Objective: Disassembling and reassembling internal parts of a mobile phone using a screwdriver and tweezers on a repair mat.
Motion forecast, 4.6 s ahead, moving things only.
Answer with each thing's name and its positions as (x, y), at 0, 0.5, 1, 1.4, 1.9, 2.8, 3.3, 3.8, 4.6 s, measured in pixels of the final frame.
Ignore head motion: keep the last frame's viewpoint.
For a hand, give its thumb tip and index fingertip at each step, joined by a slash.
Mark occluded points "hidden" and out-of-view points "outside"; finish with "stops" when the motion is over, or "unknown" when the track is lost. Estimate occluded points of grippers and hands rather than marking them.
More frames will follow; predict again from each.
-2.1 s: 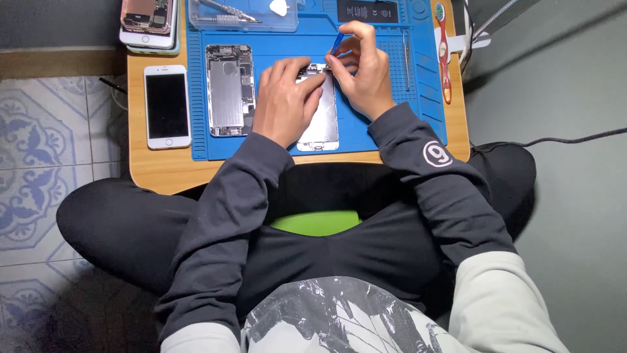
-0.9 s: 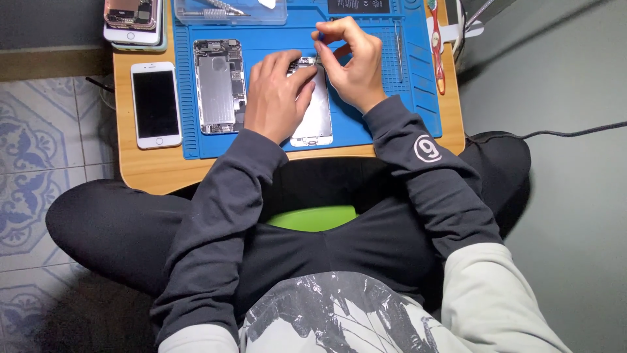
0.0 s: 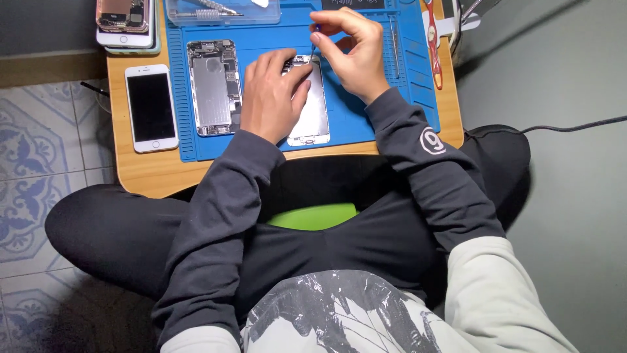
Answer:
blue precision screwdriver: (316, 33) (317, 34) (317, 34) (318, 35) (319, 34) (319, 35) (333, 29) (329, 38) (333, 31)
right hand: (314, 33)/(312, 17) (318, 31)/(312, 15) (312, 33)/(311, 18) (312, 34)/(310, 18) (313, 36)/(311, 20) (315, 39)/(311, 22) (325, 39)/(330, 20) (320, 45)/(326, 24) (340, 18)/(346, 16)

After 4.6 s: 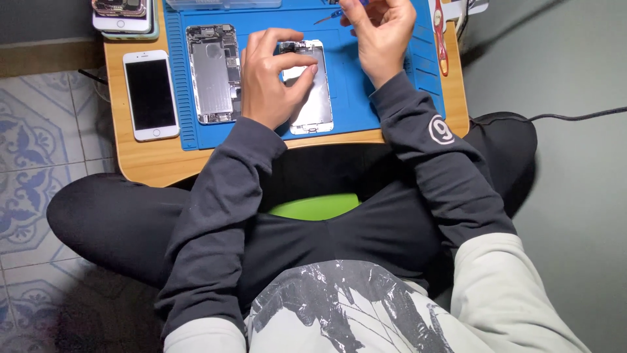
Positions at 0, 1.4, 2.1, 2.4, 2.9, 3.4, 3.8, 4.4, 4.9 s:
blue precision screwdriver: (337, 14) (329, 13) (333, 17) (334, 17) (334, 16) (334, 16) (333, 16) outside outside
left hand: (314, 64)/(317, 65) (317, 65)/(315, 68) (318, 69)/(314, 72) (320, 70)/(314, 74) (320, 73)/(312, 77) (320, 74)/(310, 79) (320, 76)/(309, 81) (317, 78)/(310, 80) (302, 69)/(299, 71)
right hand: outside (329, 14)/(333, 11) (325, 17)/(328, 12) (324, 17)/(327, 12) (325, 17)/(329, 12) (325, 16)/(329, 13) (326, 16)/(331, 12) outside outside

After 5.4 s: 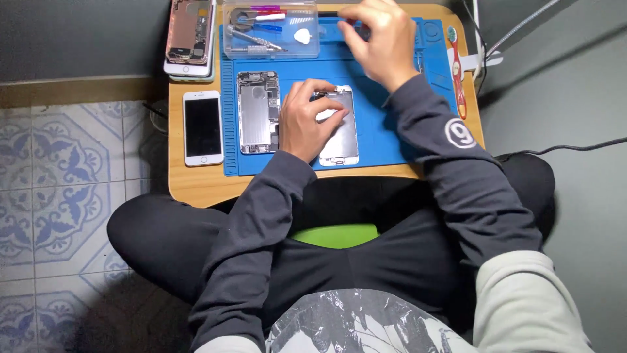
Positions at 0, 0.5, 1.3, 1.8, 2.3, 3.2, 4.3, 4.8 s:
metal tweezers: (419, 59) (426, 69) (398, 82) (410, 70) (386, 85) (377, 86) (408, 34) (406, 32)
right hand: (342, 22)/(342, 18) (420, 73)/(418, 66) (381, 85)/(382, 80) (394, 81)/(395, 79) (372, 86)/(369, 88) (365, 87)/(362, 88) (398, 36)/(399, 39) (396, 33)/(401, 38)

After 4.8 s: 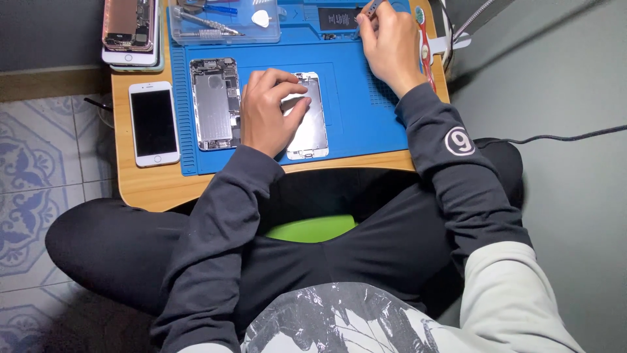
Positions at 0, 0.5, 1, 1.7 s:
metal tweezers: (369, 13) (417, 40) (398, 46) (392, 48)
right hand: (360, 15)/(366, 20) (403, 34)/(399, 31) (403, 50)/(400, 42) (382, 76)/(383, 60)

